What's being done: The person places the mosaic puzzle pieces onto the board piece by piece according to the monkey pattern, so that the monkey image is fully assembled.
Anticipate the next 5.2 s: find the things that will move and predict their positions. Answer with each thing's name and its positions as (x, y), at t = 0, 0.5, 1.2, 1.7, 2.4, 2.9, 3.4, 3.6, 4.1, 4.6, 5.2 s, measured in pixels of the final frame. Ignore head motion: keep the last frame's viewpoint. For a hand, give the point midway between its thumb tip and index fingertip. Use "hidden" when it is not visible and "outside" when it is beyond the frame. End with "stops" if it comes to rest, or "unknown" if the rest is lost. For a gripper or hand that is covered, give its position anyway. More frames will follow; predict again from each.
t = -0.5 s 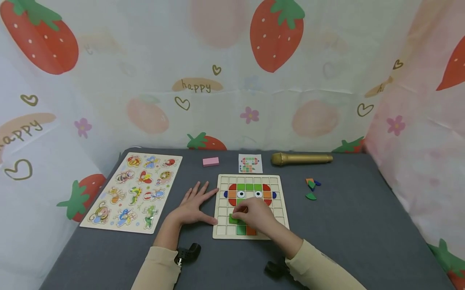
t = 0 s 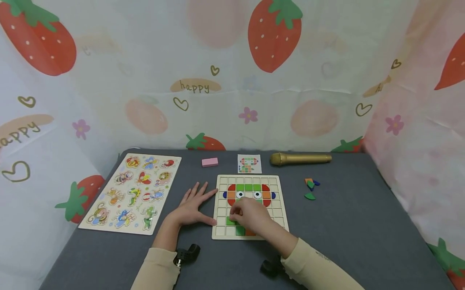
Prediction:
green quarter-circle tile: (310, 185) (310, 185) (310, 185) (310, 185) hidden hidden hidden hidden hidden (272, 198) (244, 208)
right hand: (228, 212) (252, 192) (284, 175) (303, 170) (301, 179) (302, 179) (302, 181) (302, 180) (286, 181) (264, 188) (239, 199)

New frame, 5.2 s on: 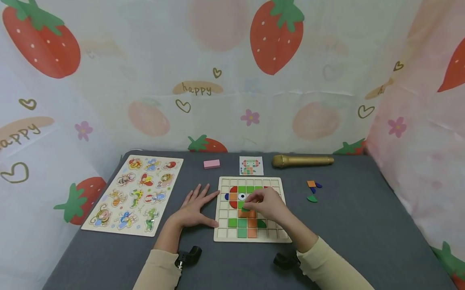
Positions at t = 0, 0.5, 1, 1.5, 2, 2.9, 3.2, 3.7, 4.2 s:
green quarter-circle tile: (246, 209) (237, 215) (232, 214) stops
orange square tile: (311, 184) (311, 184) (311, 184) (311, 184) (311, 184) (308, 184) (307, 184) (295, 187) (267, 202)
right hand: (241, 201) (232, 207) (229, 209) (242, 197) (266, 188) (299, 179) (298, 179) (286, 181) (260, 194)

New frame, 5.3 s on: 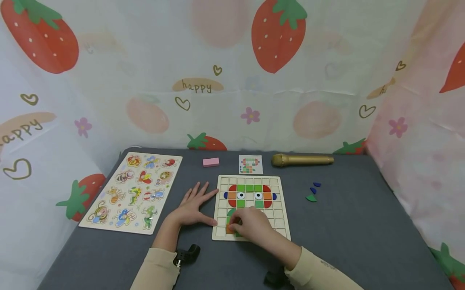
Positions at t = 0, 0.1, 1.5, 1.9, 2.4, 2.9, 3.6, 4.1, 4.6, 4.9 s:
green quarter-circle tile: (311, 198) (311, 198) hidden (310, 197) (299, 202) (273, 203) (242, 220) (221, 228) stops
right hand: (227, 222) (227, 223) (294, 191) (299, 194) (292, 199) (267, 200) (239, 213) (220, 220) (220, 221) (229, 215)

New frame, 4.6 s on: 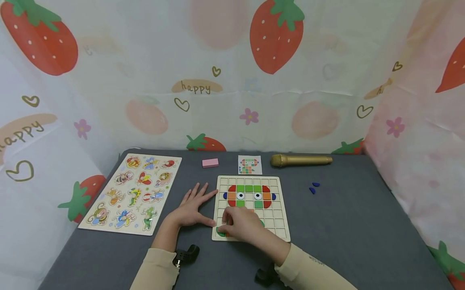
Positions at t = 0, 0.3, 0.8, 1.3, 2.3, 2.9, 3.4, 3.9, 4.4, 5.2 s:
blue semicircle tile: (312, 190) (312, 190) (312, 190) (305, 191) (291, 192) (258, 200) (231, 214) (219, 223) stops
right hand: (220, 222) (228, 215) (265, 188) (296, 182) (282, 185) (253, 196) (229, 206) (217, 214) (215, 215) (249, 186)

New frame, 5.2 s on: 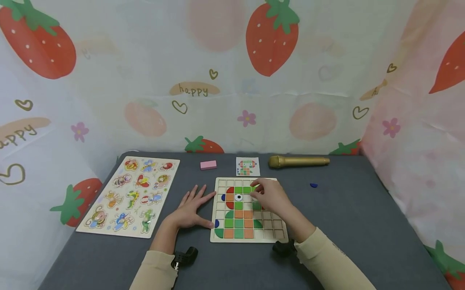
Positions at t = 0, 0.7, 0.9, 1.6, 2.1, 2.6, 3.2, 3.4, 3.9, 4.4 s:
blue semicircle tile: (314, 185) hidden hidden (307, 190) (281, 199) (254, 203) (224, 212) (221, 214) stops
right hand: (246, 187) (290, 178) (296, 179) (298, 186) (274, 193) (249, 198) (221, 204) (218, 207) stops

